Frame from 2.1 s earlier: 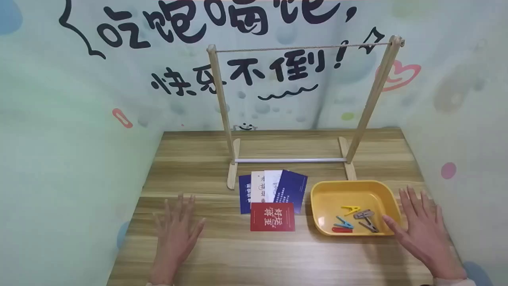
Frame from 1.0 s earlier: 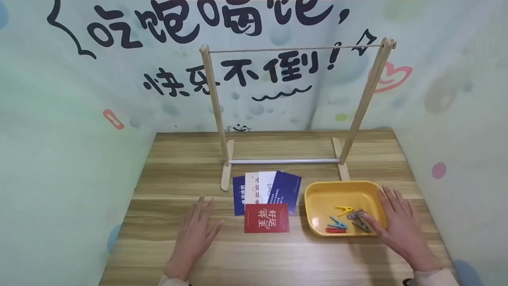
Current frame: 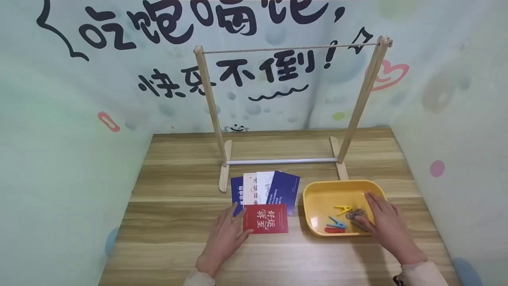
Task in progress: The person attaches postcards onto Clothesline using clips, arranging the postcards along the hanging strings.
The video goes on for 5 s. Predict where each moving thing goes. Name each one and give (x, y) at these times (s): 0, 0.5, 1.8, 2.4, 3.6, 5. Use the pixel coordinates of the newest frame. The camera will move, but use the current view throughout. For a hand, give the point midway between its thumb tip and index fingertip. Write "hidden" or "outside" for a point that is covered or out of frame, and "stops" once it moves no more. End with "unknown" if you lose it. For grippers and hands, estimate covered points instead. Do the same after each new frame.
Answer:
red postcard: (265, 218) (265, 218) (265, 218) (266, 219) (262, 198) (227, 102)
yellow clip: (343, 210) (343, 210) (343, 210) (339, 209) hidden (278, 92)
left hand: (247, 214) (257, 215) (264, 212) (263, 211) (249, 194) (218, 109)
right hand: (359, 200) (354, 202) (341, 200) (337, 206) (329, 183) (279, 86)

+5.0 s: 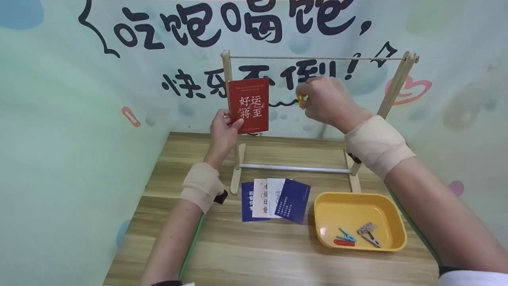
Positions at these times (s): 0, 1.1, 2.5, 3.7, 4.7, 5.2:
red postcard: (249, 106) (246, 90) (249, 91) stops
yellow clip: (302, 99) (268, 47) (261, 56) (257, 54) stops
left hand: (238, 112) (236, 99) (239, 99) (277, 156) (283, 197) (279, 200)
right hand: (302, 94) (268, 32) (262, 40) (291, 137) (333, 201) (351, 215)

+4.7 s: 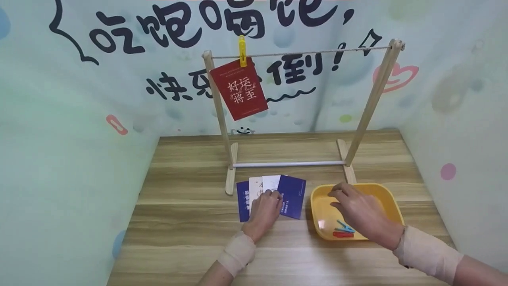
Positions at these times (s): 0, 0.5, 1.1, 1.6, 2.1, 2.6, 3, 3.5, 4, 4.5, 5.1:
dark blue postcard with small white text: (291, 196) (291, 196) (291, 196) (289, 197) (288, 197) (287, 196) (281, 193) (280, 193) (279, 193) (278, 192) (276, 179)
gray clip: hidden hidden hidden (362, 216) (362, 217) (363, 216) (361, 213) (362, 214) (362, 216) (359, 213) (358, 203)
left hand: (279, 194) (276, 197) (281, 199) (277, 200) (279, 204) (278, 202) (268, 194) (264, 194) (266, 194) (265, 197) (264, 187)
right hand: (329, 195) (348, 207) (357, 209) (362, 211) (363, 214) (364, 214) (361, 210) (358, 206) (359, 210) (360, 207) (357, 193)

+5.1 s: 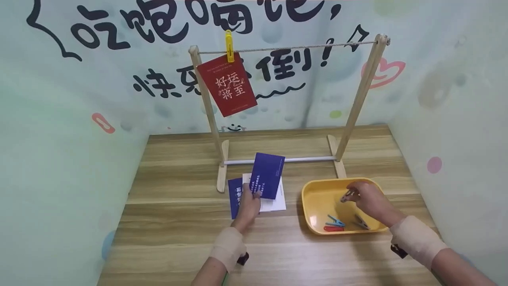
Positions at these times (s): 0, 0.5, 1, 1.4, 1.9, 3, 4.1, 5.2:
dark blue postcard with small white text: (267, 176) (266, 161) (260, 146) (260, 131) (256, 112) (247, 91) (251, 86) (250, 86)
gray clip: (348, 197) (339, 179) (326, 152) (314, 131) (295, 100) (262, 43) (264, 47) (262, 50)
left hand: (255, 184) (256, 170) (252, 154) (251, 140) (250, 123) (243, 104) (248, 99) (248, 97)
right hand: (347, 187) (337, 172) (326, 144) (315, 122) (295, 90) (263, 30) (259, 31) (255, 34)

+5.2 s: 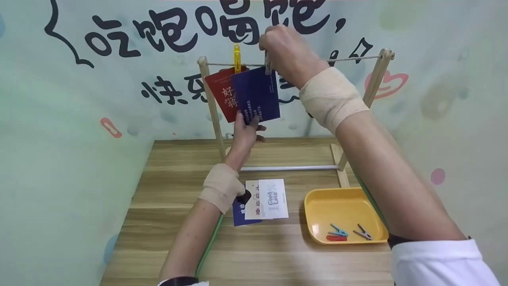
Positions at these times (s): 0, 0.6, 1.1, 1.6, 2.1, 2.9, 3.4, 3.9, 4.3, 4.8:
left hand: (254, 106) (254, 114) (251, 120) (258, 129) (270, 153) (269, 178) (267, 188) (265, 197) (263, 203) (262, 204)
right hand: (262, 46) (261, 45) (266, 51) (276, 73) (297, 116) (325, 163) (340, 182) (346, 198) (349, 209) (356, 216)

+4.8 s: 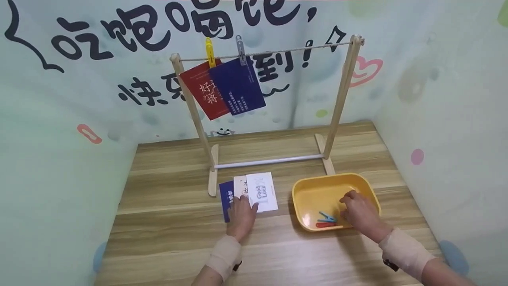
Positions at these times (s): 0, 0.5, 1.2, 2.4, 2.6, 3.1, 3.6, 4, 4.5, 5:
white Good Luck postcard: (262, 192) (262, 192) (262, 192) (262, 192) (262, 192) (262, 192) (261, 192) (261, 188) (262, 174) (263, 164)
gray clip: hidden hidden hidden hidden hidden hidden hidden hidden (337, 196) (333, 176)
left hand: (251, 198) (253, 196) (257, 196) (254, 194) (253, 193) (254, 195) (252, 194) (253, 190) (254, 178) (255, 167)
right hand: (342, 201) (343, 204) (341, 209) (343, 207) (342, 207) (341, 209) (339, 207) (339, 201) (335, 190) (331, 171)

